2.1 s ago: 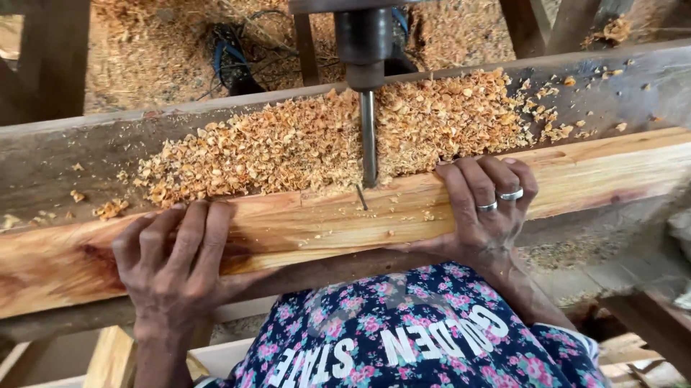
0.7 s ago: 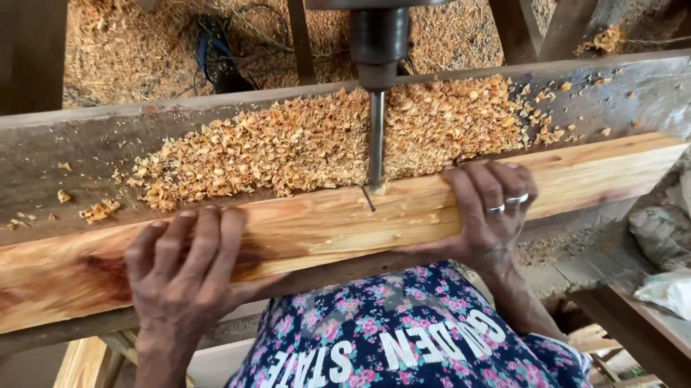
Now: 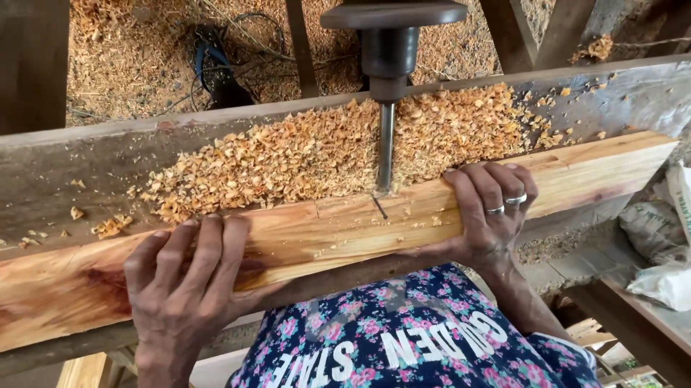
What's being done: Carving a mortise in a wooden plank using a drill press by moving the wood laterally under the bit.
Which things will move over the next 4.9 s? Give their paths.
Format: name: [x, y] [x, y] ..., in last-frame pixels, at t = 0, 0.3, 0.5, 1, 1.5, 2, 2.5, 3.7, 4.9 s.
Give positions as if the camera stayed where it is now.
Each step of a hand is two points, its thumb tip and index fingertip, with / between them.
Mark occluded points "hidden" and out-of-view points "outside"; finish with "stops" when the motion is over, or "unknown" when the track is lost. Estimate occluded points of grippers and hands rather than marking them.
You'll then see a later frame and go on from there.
long wooden plank with a reddish knot: [335, 232] [351, 223] [358, 225] [334, 231] [345, 262] [354, 325] [325, 335] [287, 307] [594, 211]
left hand: [299, 273]/[240, 215] [314, 272]/[256, 211] [343, 263]/[290, 200] [303, 275]/[246, 210] [305, 295]/[249, 238] [335, 343]/[280, 342] [414, 352]/[430, 355] [258, 357]/[176, 346] unknown
right hand: [410, 256]/[453, 175] [433, 245]/[467, 167] [466, 232]/[494, 161] [419, 256]/[461, 174] [400, 274]/[457, 209] [444, 307]/[485, 292] [444, 335]/[475, 313] [537, 222]/[536, 215] [488, 256]/[511, 226]

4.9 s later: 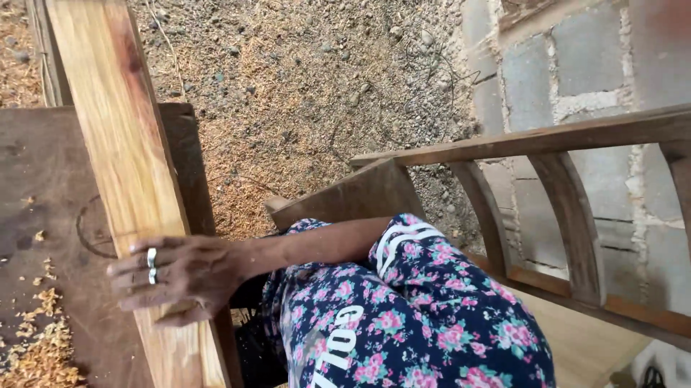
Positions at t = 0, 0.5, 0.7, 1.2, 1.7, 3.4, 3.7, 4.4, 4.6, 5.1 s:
long wooden plank with a reddish knot: [127, 172] [130, 166] [125, 172] [246, 301] outside hidden [277, 243] outside outside outside
right hand: [156, 327]/[123, 307] [167, 340]/[128, 328] [163, 337]/[124, 330] [247, 244]/[238, 217] [201, 315]/[136, 271] [211, 248]/[165, 213] [183, 78]/[122, 42] [231, 228]/[198, 233] [224, 228]/[202, 235] [231, 235]/[206, 245]

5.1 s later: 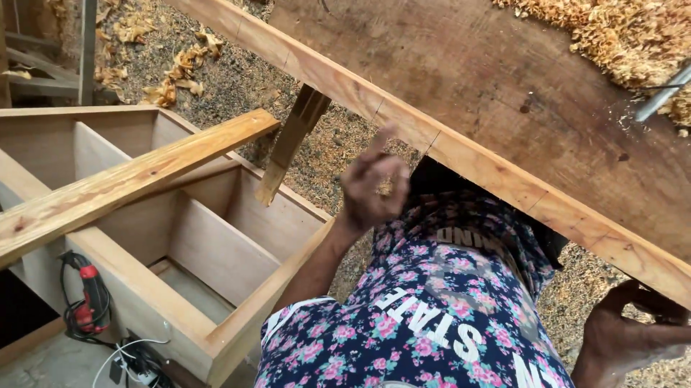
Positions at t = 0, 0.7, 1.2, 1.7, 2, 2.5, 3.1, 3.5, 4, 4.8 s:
long wooden plank with a reddish knot: [437, 143] [560, 181] [568, 157] [596, 131] [596, 127] [598, 125] [603, 123] [602, 121] [602, 123] [612, 117]
left hand: [401, 166]/[405, 163] [474, 158]/[461, 97] [504, 162]/[495, 85] [535, 147]/[522, 75] [543, 140]/[527, 74] [542, 140]/[529, 74] [554, 137]/[534, 68] [560, 126]/[535, 67] [559, 125]/[534, 67] [572, 107]/[545, 61]
right hand: [637, 284]/outside outside [644, 232]/outside outside outside outside outside outside outside outside

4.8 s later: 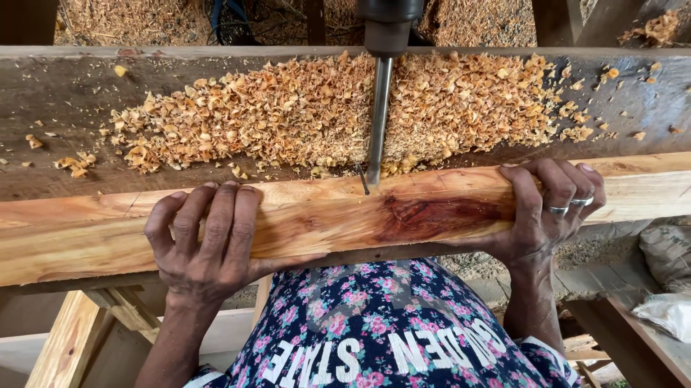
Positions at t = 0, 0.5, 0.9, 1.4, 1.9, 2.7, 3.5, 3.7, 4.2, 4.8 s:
long wooden plank with a reddish knot: [348, 214] [347, 212] [346, 212] [348, 211] [349, 224] [346, 211] [346, 204] [346, 201] [345, 203] [346, 232]
left hand: [297, 255]/[249, 192] [303, 258]/[250, 191] [316, 254]/[247, 191] [312, 261]/[246, 183] [315, 267]/[254, 202] [308, 256]/[248, 186] [295, 249]/[247, 179] [244, 181]/[242, 174] [301, 251]/[243, 177] [300, 275]/[251, 215]
right hand: [451, 223]/[509, 163] [452, 228]/[510, 160] [476, 209]/[511, 159] [459, 218]/[516, 160] [466, 222]/[507, 174] [482, 208]/[513, 156] [489, 195]/[515, 148] [485, 200]/[517, 145] [508, 175]/[519, 143] [434, 244]/[494, 192]

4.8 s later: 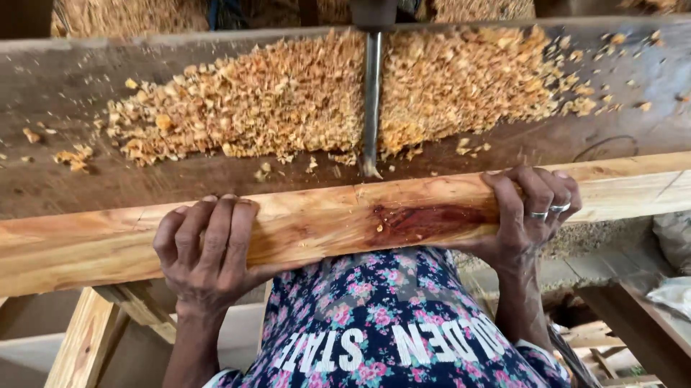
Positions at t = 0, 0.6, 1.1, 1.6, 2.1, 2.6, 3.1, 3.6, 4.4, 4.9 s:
long wooden plank with a reddish knot: [343, 220] [338, 209] [337, 205] [336, 203] [336, 200] [336, 198] [336, 195] [337, 189] [340, 192] [344, 211]
left hand: [298, 264]/[247, 206] [282, 237]/[233, 196] [295, 232]/[232, 193] [243, 199]/[231, 193] [269, 231]/[234, 188] [241, 206]/[232, 180] [233, 198]/[230, 174] [224, 173]/[224, 168] [243, 193]/[225, 165] [299, 251]/[237, 192]
right hand: [433, 229]/[492, 174] [451, 204]/[490, 159] [453, 199]/[490, 155] [457, 193]/[490, 155] [457, 193]/[490, 149] [449, 203]/[492, 145] [473, 184]/[494, 139] [471, 181]/[497, 132] [445, 200]/[503, 126] [435, 223]/[493, 162]

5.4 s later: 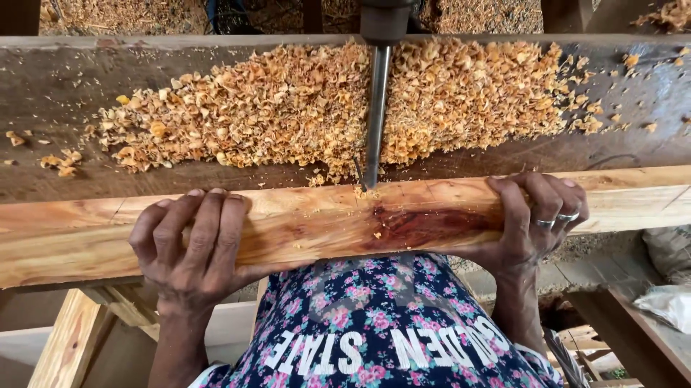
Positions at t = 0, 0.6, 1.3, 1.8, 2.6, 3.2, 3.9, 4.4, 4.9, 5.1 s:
long wooden plank with a reddish knot: [343, 221] [344, 217] [341, 213] [340, 210] [341, 202] [344, 217] [343, 206] [345, 201] [344, 209] [343, 207]
left hand: [297, 249]/[236, 204] [301, 253]/[233, 196] [290, 258]/[235, 189] [293, 256]/[232, 186] [236, 203]/[228, 176] [298, 256]/[237, 195] [290, 252]/[235, 180] [292, 247]/[233, 169] [290, 256]/[234, 188] [284, 253]/[234, 186]
right hand: [441, 234]/[498, 176] [449, 220]/[501, 170] [449, 218]/[503, 164] [456, 212]/[505, 158] [484, 203]/[509, 145] [452, 228]/[502, 177] [492, 196]/[510, 157] [460, 214]/[520, 150] [437, 229]/[506, 166] [442, 224]/[504, 163]

